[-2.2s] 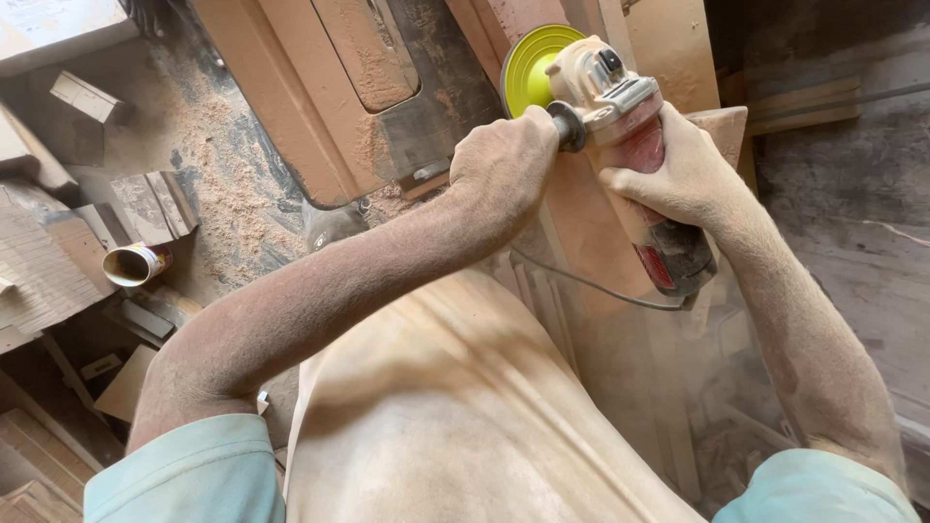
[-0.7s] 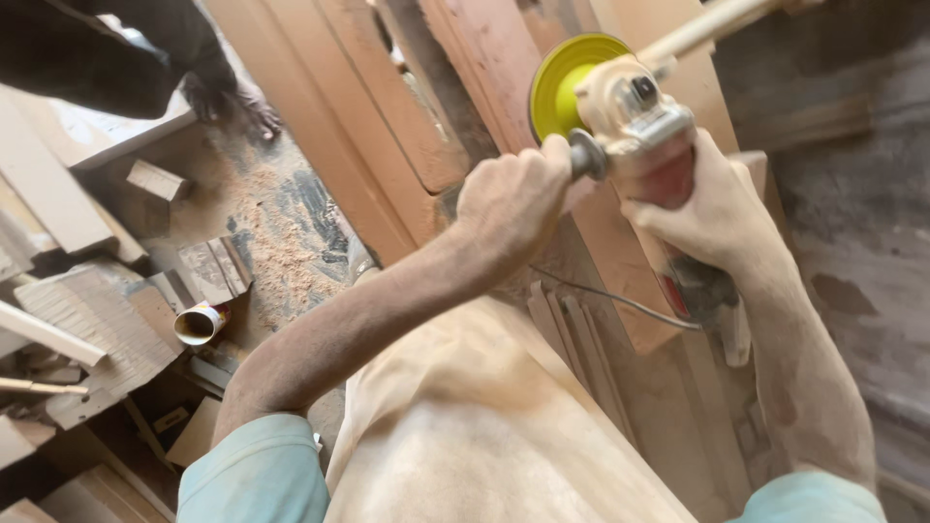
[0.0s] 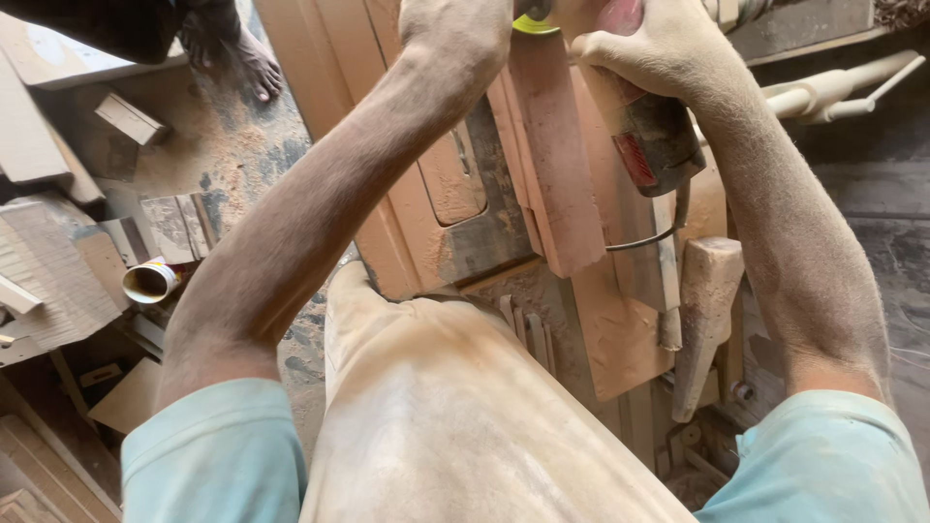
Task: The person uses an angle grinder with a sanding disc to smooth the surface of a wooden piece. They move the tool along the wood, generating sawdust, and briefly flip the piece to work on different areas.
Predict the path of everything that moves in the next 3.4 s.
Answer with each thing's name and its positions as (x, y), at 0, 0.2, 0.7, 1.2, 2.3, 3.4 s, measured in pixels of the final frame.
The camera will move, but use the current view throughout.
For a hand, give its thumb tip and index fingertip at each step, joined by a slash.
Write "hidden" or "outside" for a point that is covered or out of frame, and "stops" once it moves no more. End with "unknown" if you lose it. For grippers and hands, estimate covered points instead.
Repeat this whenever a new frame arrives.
red angle grinder with yellow sanding disc: (622, 51) (626, 64) (628, 71) (633, 93) (619, 122) (660, 289)
right hand: (586, 56)/(617, 11) (589, 62)/(615, 27) (593, 79)/(614, 46) (596, 106)/(616, 53) (594, 139)/(604, 82) (641, 318)/(666, 250)

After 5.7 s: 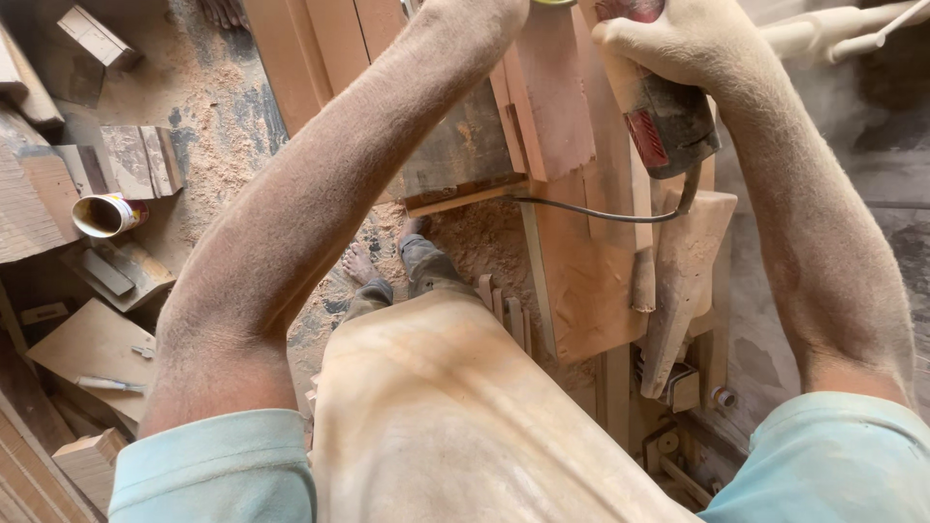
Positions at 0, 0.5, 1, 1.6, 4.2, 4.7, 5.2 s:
red angle grinder with yellow sanding disc: (642, 41) (637, 93) (659, 176) (661, 210) outside outside outside
right hand: (610, 41)/(631, 18) (604, 103)/(629, 71) (634, 198)/(674, 129) (634, 237)/(688, 136) outside outside (636, 19)/outside

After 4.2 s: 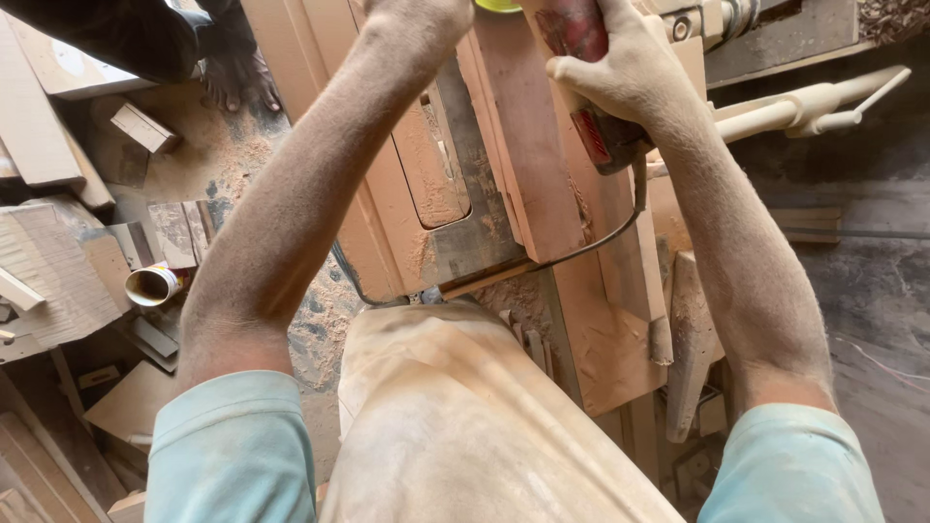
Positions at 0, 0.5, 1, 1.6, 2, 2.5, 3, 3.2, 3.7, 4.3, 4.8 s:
red angle grinder with yellow sanding disc: (578, 41) (583, 42) (580, 58) (582, 74) (572, 123) (567, 228) (549, 315) (543, 356) (539, 430) (527, 371) (554, 409)
right hand: (562, 64)/outside (569, 69)/(592, 1) (566, 92)/outside (570, 118)/outside (563, 174)/(605, 56) (561, 279)/(604, 175) (543, 377)/(591, 280) (536, 417)/(587, 323) (522, 496)/(589, 412) (514, 439)/(574, 362) (529, 472)/(598, 397)

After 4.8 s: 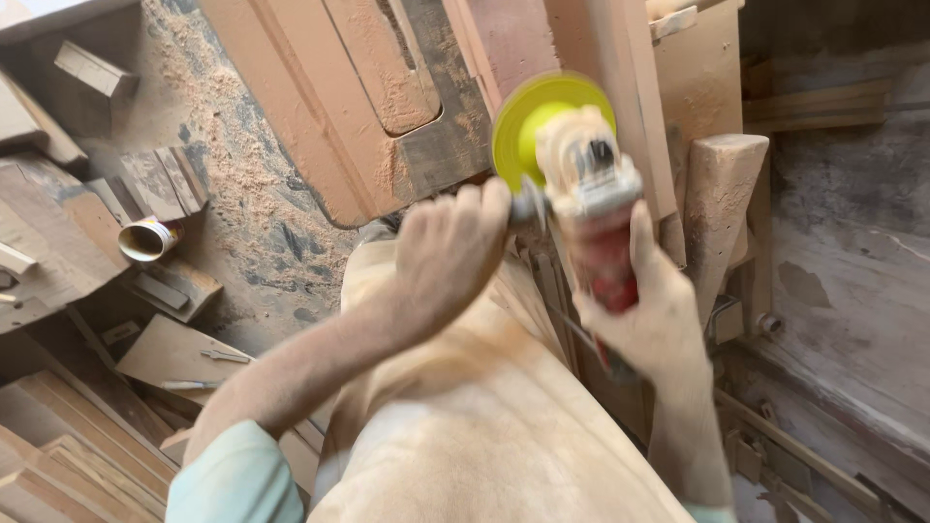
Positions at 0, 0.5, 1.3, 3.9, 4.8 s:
red angle grinder with yellow sanding disc: (599, 225) (587, 223) (590, 139) outside (580, 36)
left hand: (488, 206)/(482, 208) (482, 218)/(480, 219) (486, 134)/(485, 129) unknown
right hand: (580, 295)/(646, 198) (586, 295)/(628, 182) (597, 206)/(629, 86) (571, 16)/outside (584, 111)/outside

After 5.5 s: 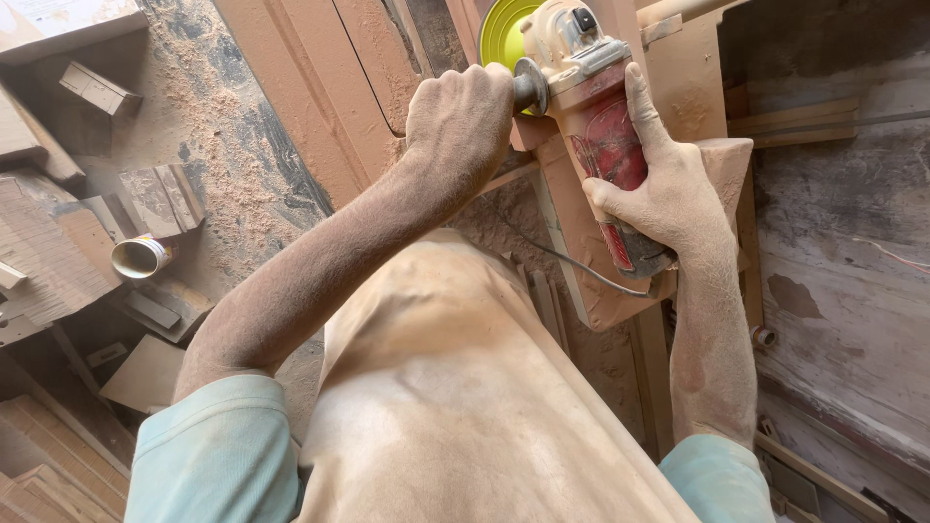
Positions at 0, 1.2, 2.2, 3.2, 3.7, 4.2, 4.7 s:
red angle grinder with yellow sanding disc: (596, 119) (600, 254) (563, 251) (581, 295) (579, 267) (585, 302) (572, 313)
left hand: (487, 104)/(484, 106) (508, 245)/(506, 240) (485, 229)/(467, 233) (519, 257)/(501, 258) (515, 241)/(490, 238) (502, 287)/(515, 276) (560, 312)/(563, 300)
right hand: (595, 187)/(640, 59) (592, 316)/(643, 223) (550, 312)/(610, 230) (555, 349)/(627, 279) (563, 329)/(631, 251) (544, 342)/(630, 296) (518, 338)/(556, 316)

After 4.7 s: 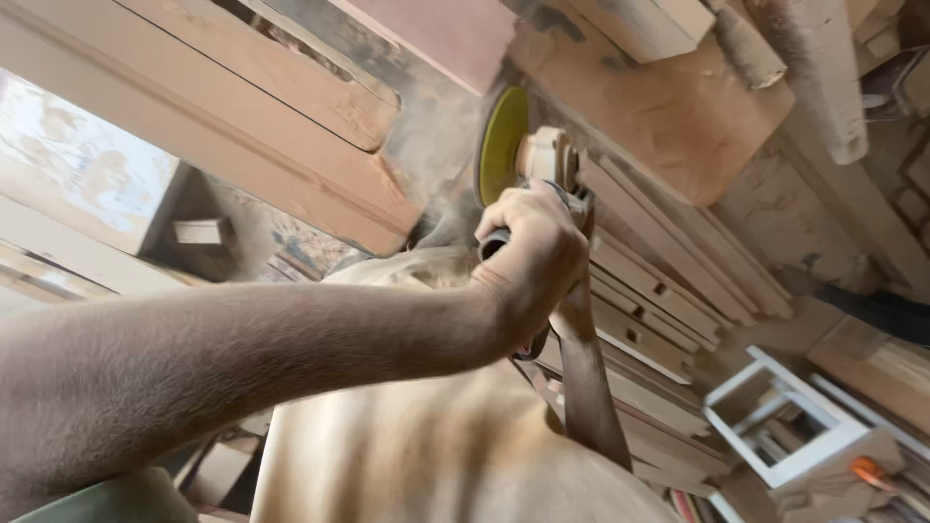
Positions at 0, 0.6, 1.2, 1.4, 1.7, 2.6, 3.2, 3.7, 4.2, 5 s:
red angle grinder with yellow sanding disc: (552, 203) (563, 226) (555, 225) (556, 215) (536, 195) (501, 251) outside outside (659, 66) (577, 252)
left hand: (519, 209)/(511, 194) (556, 195)/(550, 188) (551, 213)/(553, 203) (556, 218)/(561, 207) (548, 186)/(540, 200) (519, 233)/(530, 239) outside/(308, 18) outside (541, 108)/(530, 107) unknown
right hand: (520, 258)/(560, 216) (554, 212)/(549, 222) (547, 253)/(566, 222) (549, 261)/(555, 231) (535, 240)/(531, 217) (504, 292)/(504, 236) (498, 90)/outside outside (669, 153)/outside (547, 263)/(587, 234)

